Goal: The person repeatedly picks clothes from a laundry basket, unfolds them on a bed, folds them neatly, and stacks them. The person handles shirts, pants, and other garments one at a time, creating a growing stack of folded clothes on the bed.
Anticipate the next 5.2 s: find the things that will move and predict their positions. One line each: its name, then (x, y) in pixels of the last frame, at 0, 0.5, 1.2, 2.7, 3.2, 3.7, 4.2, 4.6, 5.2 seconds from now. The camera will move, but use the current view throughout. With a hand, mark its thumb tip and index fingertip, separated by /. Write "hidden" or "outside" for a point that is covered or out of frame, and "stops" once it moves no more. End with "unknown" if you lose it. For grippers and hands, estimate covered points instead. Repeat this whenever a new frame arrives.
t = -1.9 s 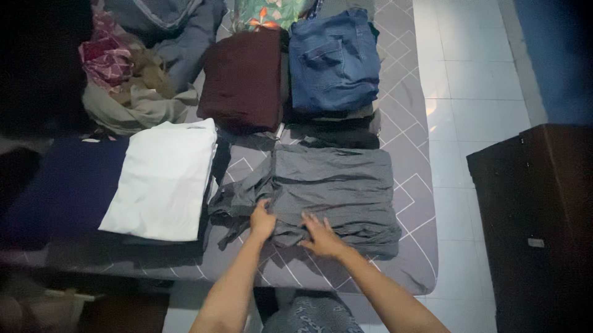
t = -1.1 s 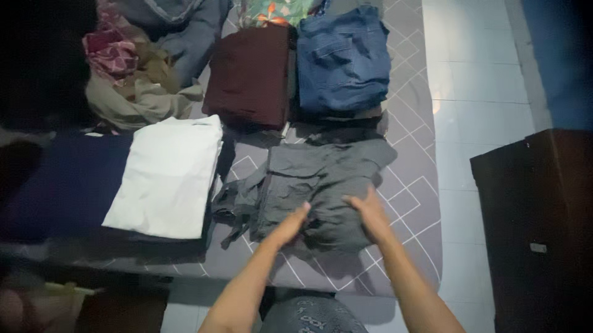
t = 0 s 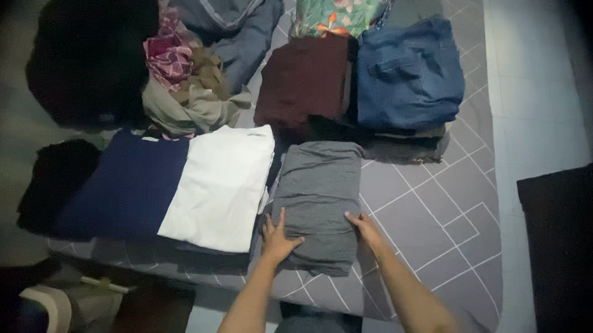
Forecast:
gray trousers: (318, 205) (361, 175) (422, 77) hidden hidden hidden hidden hidden hidden
left hand: (303, 241)/(280, 208) (325, 221)/(316, 185) (341, 209)/(326, 187) outside outside outside outside unknown
right hand: (345, 212)/(349, 218) (390, 183)/(394, 162) (458, 78)/(490, 53) outside outside outside outside outside outside

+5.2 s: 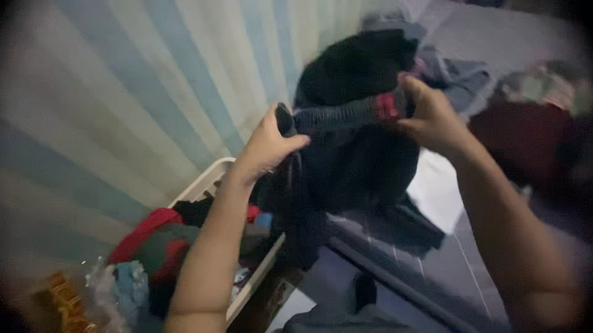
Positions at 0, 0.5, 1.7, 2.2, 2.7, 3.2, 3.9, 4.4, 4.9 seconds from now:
dark gray shorts with red trim: (343, 166) (519, 166) outside outside outside (572, 233) (511, 247) (504, 226) (519, 132)
left hand: (303, 133)/(295, 114) (400, 135)/(403, 138) outside outside outside (567, 243)/(577, 233) (523, 228)/(522, 207) (507, 223)/(504, 201) (520, 137)/(506, 117)
right hand: (385, 121)/(393, 104) outside outside outside outside outside (539, 258)/(554, 275) (529, 217)/(529, 214) (579, 107)/(592, 104)

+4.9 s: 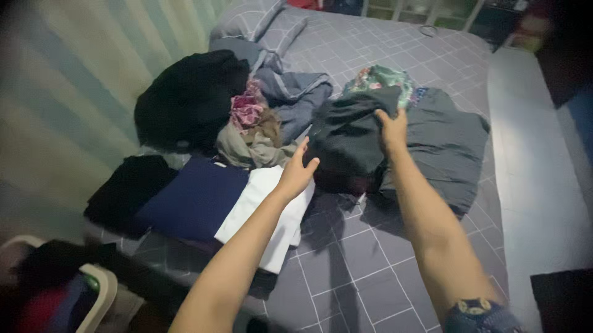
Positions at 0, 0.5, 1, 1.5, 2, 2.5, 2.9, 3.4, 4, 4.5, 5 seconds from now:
green T-shirt: hidden outside outside outside outside outside outside (254, 242) (318, 284) (361, 239) (417, 192)
left hand: (317, 160)/(305, 137) (266, 194)/(251, 172) (132, 281)/(115, 264) outside outside outside outside (189, 170)/(190, 155) (333, 234)/(341, 202) (268, 131)/(283, 117) (260, 71)/(282, 49)
right hand: (379, 112)/(395, 106) (265, 176)/(270, 144) (144, 286)/(121, 260) (63, 330)/(44, 309) (46, 322)/(31, 302) outside (34, 240)/(44, 235) (328, 199)/(328, 218) (384, 240)/(395, 218) (505, 253)/(510, 233) outside

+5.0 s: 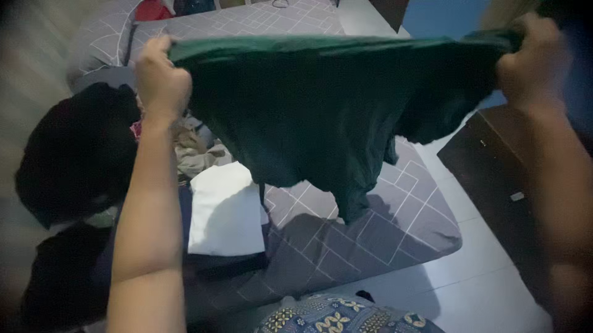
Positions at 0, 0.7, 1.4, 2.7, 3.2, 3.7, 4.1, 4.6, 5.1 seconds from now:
green T-shirt: (334, 106) (359, 134) (374, 153) (339, 220) (346, 218) (349, 237) (348, 231) (305, 248) (299, 240)
left hand: (168, 70)/(178, 45) (221, 119)/(222, 112) (234, 178)/(245, 167) (281, 221)/(275, 203) (277, 203)/(278, 200) (274, 263)/(274, 246) (305, 257)/(298, 239) (258, 230)/(257, 229) (294, 237)/(291, 235)
right hand: (522, 51)/(513, 44) (541, 113)/(539, 89) (495, 167)/(485, 154) (378, 172)/(388, 155) (385, 163)/(383, 163) (434, 225)/(436, 225) (410, 208)/(410, 202) (312, 226)/(316, 211) (311, 222)/(310, 228)

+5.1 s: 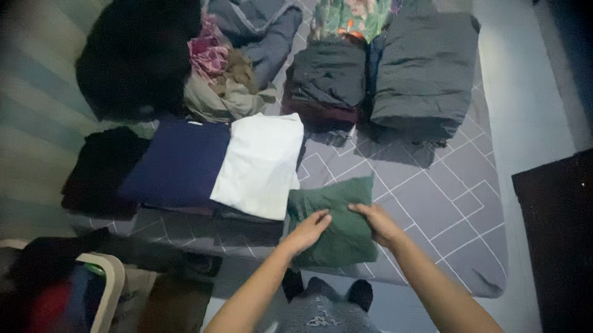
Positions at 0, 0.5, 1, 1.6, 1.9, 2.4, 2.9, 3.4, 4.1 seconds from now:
green T-shirt: (334, 222) (291, 87) (250, 168) (255, 153) (263, 161) stops
left hand: (329, 217)/(326, 212) (255, 89)/(266, 79) (266, 207)/(266, 179) (250, 202)/(261, 173) (254, 234)/(255, 209) (181, 279)/(169, 258) outside outside outside
right hand: (353, 209)/(349, 212) (290, 113)/(294, 93) (241, 236)/(242, 232) (277, 165)/(278, 156) (274, 188)/(286, 162) (202, 228)/(189, 211) (125, 326)/(105, 313) (130, 327)/(104, 322) (138, 327)/(115, 319)

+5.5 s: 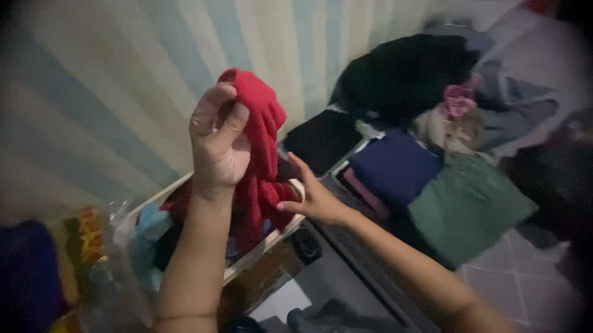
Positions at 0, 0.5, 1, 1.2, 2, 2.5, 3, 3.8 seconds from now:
red long-sleeved shirt: (255, 153) (495, 192) outside outside outside outside outside outside
left hand: (242, 107)/(234, 92) (437, 34)/outside outside outside outside outside outside outside
right hand: (280, 207)/(289, 154) (417, 223)/(422, 172) outside outside outside outside outside outside

